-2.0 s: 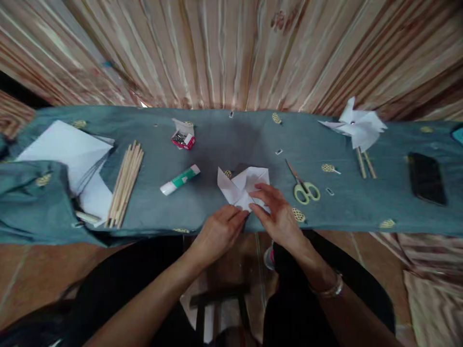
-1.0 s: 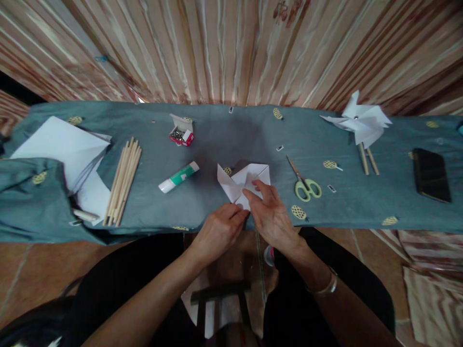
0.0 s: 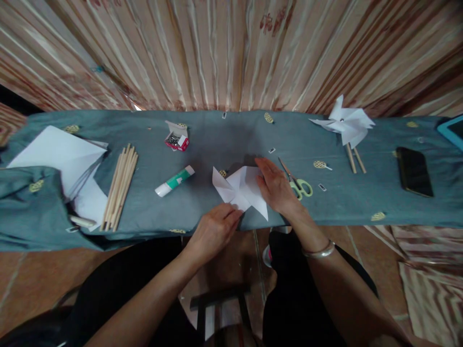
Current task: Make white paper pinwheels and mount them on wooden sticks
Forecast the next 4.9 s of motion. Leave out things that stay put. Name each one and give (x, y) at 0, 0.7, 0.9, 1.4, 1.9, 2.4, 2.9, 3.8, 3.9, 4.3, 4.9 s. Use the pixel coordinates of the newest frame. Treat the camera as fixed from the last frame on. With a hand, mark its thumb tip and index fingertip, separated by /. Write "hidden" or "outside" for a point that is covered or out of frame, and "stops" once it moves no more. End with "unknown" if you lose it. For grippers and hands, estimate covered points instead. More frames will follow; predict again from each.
left hand: (238, 219)/(242, 214) (211, 195)/(222, 193) (209, 194)/(222, 189) (242, 221)/(245, 214) (238, 222)/(243, 218) (237, 224)/(248, 213) stops
right hand: (258, 177)/(253, 159) (270, 191)/(265, 187) (267, 202)/(263, 196) (267, 204)/(265, 200) (261, 209)/(256, 205) (248, 202)/(245, 204) (248, 201)/(246, 203) (248, 201)/(242, 203) (248, 200)/(241, 202) (246, 201)/(237, 198) (246, 203)/(235, 197)

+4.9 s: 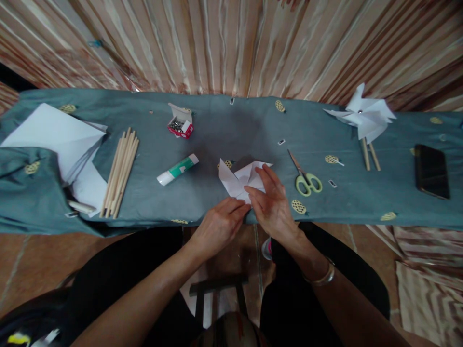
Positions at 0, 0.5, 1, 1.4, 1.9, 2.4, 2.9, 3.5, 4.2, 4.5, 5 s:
white paper pinwheel: (243, 181) (242, 180) (244, 178) (245, 180) (244, 180) (241, 186) (242, 185) (240, 188) (235, 191) (231, 193) (229, 197)
left hand: (244, 216)/(253, 208) (244, 217)/(251, 211) (247, 219)/(250, 208) (247, 218)/(254, 206) (248, 218)/(253, 206) (226, 201)/(226, 188) (223, 195)/(222, 185) (230, 192)/(233, 184) (212, 178)/(231, 179) (227, 191)/(233, 184) (237, 199)/(234, 188)
right hand: (252, 196)/(241, 189) (251, 202)/(235, 189) (250, 200)/(233, 189) (258, 200)/(241, 188) (259, 199)/(242, 188) (254, 205)/(242, 189) (255, 198)/(241, 188) (253, 200)/(238, 191) (236, 218)/(236, 186) (236, 223)/(234, 190) (245, 223)/(232, 195)

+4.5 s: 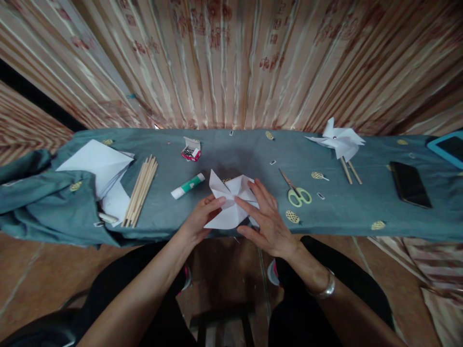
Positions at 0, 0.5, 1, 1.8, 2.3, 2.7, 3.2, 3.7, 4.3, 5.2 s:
white paper pinwheel: (232, 201) (231, 205) (232, 205) (233, 199) (233, 199) (233, 198) (232, 197) (230, 196) (213, 185) (136, 169)
left hand: (229, 199)/(234, 195) (237, 206)/(234, 198) (236, 207)/(234, 197) (237, 205)/(232, 195) (235, 201)/(232, 193) (236, 200)/(232, 192) (235, 200)/(231, 192) (231, 198)/(229, 190) (215, 187)/(213, 184) (136, 170)/(133, 163)
right hand: (237, 228)/(234, 199) (244, 225)/(233, 204) (250, 210)/(248, 187) (235, 204)/(234, 190) (233, 200)/(233, 188) (233, 199)/(234, 190) (232, 197)/(235, 186) (230, 196)/(233, 188) (253, 176)/(254, 176) (187, 150)/(188, 152)

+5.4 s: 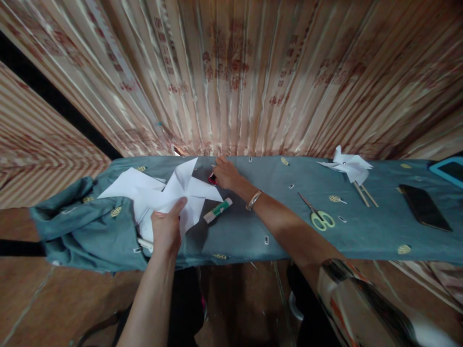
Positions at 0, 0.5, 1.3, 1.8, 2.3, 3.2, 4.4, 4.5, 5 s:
white paper pinwheel: (185, 196) (188, 196) (189, 195) (212, 199) (241, 197) (262, 206) (269, 210) stops
small metal thumbtack: hidden hidden (222, 169) (269, 193) (280, 210) (274, 218) stops
left hand: (187, 197)/(181, 191) (191, 198)/(185, 192) (192, 195)/(187, 190) (216, 200)/(211, 194) (246, 198)/(239, 193) (268, 210)/(262, 206) (277, 214)/(271, 207) stops
right hand: (216, 177)/(215, 175) (215, 176)/(214, 176) (222, 168)/(220, 173) (271, 210)/(267, 213) (284, 212)/(277, 211) (277, 221)/(273, 220) (278, 216)/(276, 216) stops

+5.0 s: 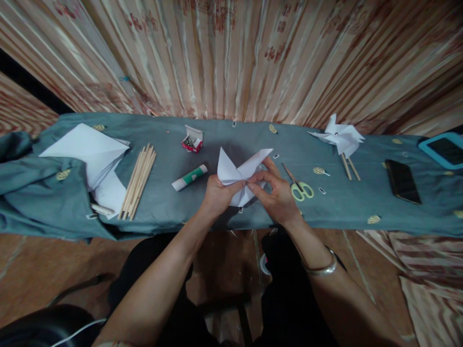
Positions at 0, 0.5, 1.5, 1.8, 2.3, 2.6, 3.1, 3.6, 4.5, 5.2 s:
white paper pinwheel: (243, 178) (245, 179) (249, 185) (248, 187) (246, 188) (245, 190) (245, 190) (244, 187) (241, 188) (234, 198)
left hand: (247, 183)/(244, 177) (250, 185)/(246, 180) (252, 188)/(247, 183) (250, 189)/(246, 184) (247, 189)/(242, 186) (243, 189)/(241, 185) (243, 188)/(241, 184) (244, 186)/(241, 183) (242, 190)/(238, 186) (239, 199)/(232, 194)
right hand: (249, 184)/(249, 184) (250, 183)/(250, 185) (251, 190)/(250, 183) (250, 189)/(250, 186) (248, 190)/(250, 189) (246, 190)/(249, 189) (244, 189)/(246, 189) (246, 186)/(246, 185) (243, 190)/(240, 185) (237, 200)/(236, 195)

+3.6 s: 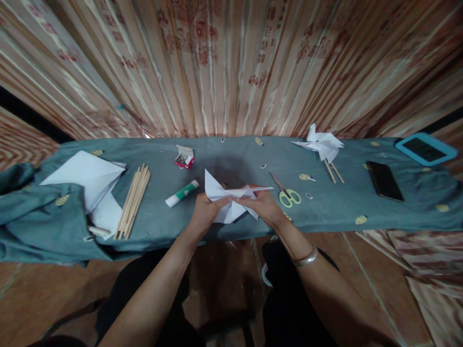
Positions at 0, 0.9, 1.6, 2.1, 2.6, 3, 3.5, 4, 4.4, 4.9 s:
white paper pinwheel: (233, 200) (230, 200) (223, 211) (221, 215) (230, 200) (230, 199) (231, 198) (229, 222) (245, 216) (247, 227)
wooden stick: hidden hidden hidden hidden hidden hidden (139, 186) (192, 202) (221, 216) (230, 216)
left hand: (233, 199)/(230, 196) (230, 203)/(228, 198) (227, 212)/(222, 207) (225, 219)/(220, 210) (148, 196)/(146, 189) (141, 196)/(143, 194) (140, 195)/(143, 192) (194, 205)/(196, 201) (227, 221)/(224, 219) (230, 224)/(225, 224)
right hand: (234, 199)/(235, 198) (231, 202)/(229, 198) (224, 213)/(226, 208) (222, 217)/(223, 209) (232, 201)/(232, 197) (233, 200)/(233, 196) (233, 200)/(233, 196) (237, 221)/(235, 216) (258, 214)/(244, 209) (252, 218)/(246, 214)

